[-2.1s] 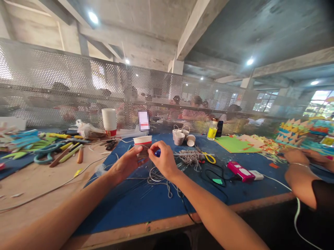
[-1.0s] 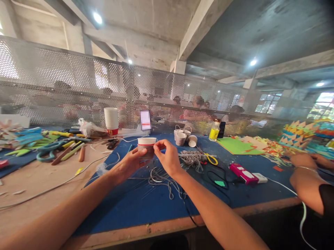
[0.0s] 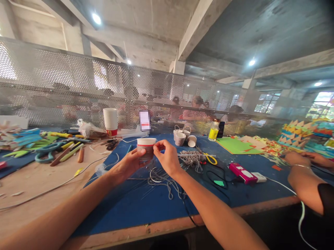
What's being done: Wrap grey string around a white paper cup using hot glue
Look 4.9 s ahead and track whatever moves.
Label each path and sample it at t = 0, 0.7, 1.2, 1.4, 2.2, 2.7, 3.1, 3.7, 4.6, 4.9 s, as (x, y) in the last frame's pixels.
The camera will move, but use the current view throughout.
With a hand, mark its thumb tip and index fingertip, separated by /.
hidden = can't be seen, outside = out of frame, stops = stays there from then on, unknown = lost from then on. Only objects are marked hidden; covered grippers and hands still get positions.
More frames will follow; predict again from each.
right hand: (155, 147)/(155, 148) (154, 146)/(155, 148) (154, 146)/(156, 148) (154, 146)/(156, 148) (153, 147)/(155, 149) (153, 147)/(155, 149) (153, 147)/(155, 149) (153, 146)/(155, 148) (150, 149)/(150, 156) (165, 141)/(164, 145)

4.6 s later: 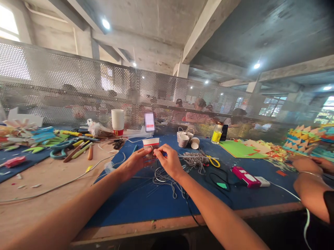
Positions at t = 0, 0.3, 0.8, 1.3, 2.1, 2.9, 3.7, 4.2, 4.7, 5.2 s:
white paper cup with red band: (151, 148) (150, 147) (150, 146) (147, 143) stops
blue hot glue gun: (164, 154) (164, 154) (167, 156) (171, 142) (168, 142) (159, 150) stops
left hand: (152, 149)/(157, 148) (150, 148)/(155, 145) (149, 147)/(154, 146) (146, 145)/(151, 143) (145, 145)/(148, 143) stops
right hand: (156, 149)/(155, 155) (169, 142)/(169, 146) (167, 158)/(174, 162) (173, 142)/(172, 147) (162, 145)/(162, 148) (155, 153)/(160, 156) (157, 157)/(160, 156) stops

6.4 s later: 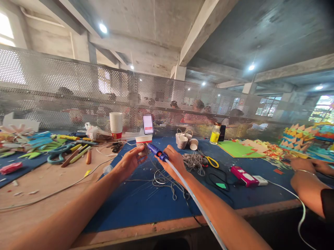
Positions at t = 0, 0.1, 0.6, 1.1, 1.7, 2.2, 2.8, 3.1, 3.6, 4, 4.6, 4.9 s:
blue hot glue gun: (158, 153) (158, 153) (159, 153) (159, 152) (160, 152) (161, 151) (170, 143) (173, 146) (168, 152) (168, 155) stops
right hand: (157, 156)/(162, 157) (157, 156)/(162, 157) (157, 156)/(163, 157) (158, 156)/(163, 157) (158, 154)/(163, 157) (159, 154)/(164, 157) (162, 147)/(163, 151) (165, 151)/(169, 152) (163, 154)/(166, 159) (162, 157)/(167, 161) (160, 159)/(165, 160) (163, 160)/(167, 161)

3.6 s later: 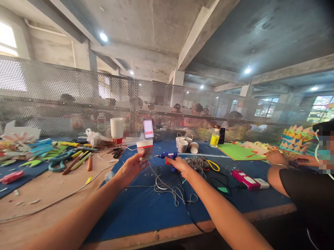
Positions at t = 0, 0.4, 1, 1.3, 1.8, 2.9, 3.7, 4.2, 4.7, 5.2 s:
white paper cup with red band: (145, 149) (146, 150) (146, 150) (146, 150) (147, 150) (152, 154) stops
blue hot glue gun: (170, 157) (169, 160) (168, 160) (168, 160) (165, 162) stops
left hand: (144, 152)/(148, 150) (145, 153)/(148, 150) (145, 153)/(149, 150) (145, 152)/(149, 150) (146, 153)/(150, 150) (153, 157)/(154, 154) stops
right hand: (164, 158)/(168, 164) (163, 162)/(168, 165) (161, 164)/(167, 165) (164, 165)/(169, 166) (167, 165)/(172, 164) (158, 160)/(159, 161) (159, 156)/(161, 157) stops

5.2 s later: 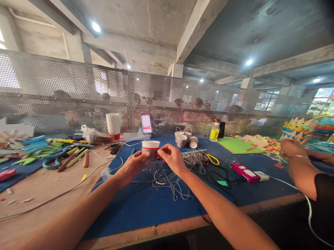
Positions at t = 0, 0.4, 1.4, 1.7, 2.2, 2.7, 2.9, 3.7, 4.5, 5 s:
white paper cup with red band: (151, 150) (151, 150) (152, 151) (152, 151) (151, 149) (154, 149) (151, 149) (150, 150) (147, 148) (144, 147)
blue hot glue gun: (162, 160) (162, 160) (162, 160) (162, 160) (162, 160) (162, 160) (162, 160) (162, 160) (166, 156) (167, 148)
right hand: (158, 150)/(160, 153) (158, 150)/(161, 152) (158, 150)/(160, 152) (157, 150)/(160, 152) (155, 152)/(158, 151) (152, 157)/(159, 151) (150, 159)/(158, 151) (163, 149)/(162, 150) (166, 158)/(171, 161) unknown

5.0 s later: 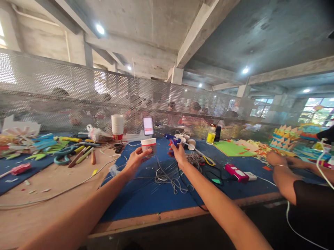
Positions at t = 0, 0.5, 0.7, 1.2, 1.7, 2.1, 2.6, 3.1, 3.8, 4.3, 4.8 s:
blue hot glue gun: (169, 148) (172, 138) (171, 141) (168, 148) (161, 153) stops

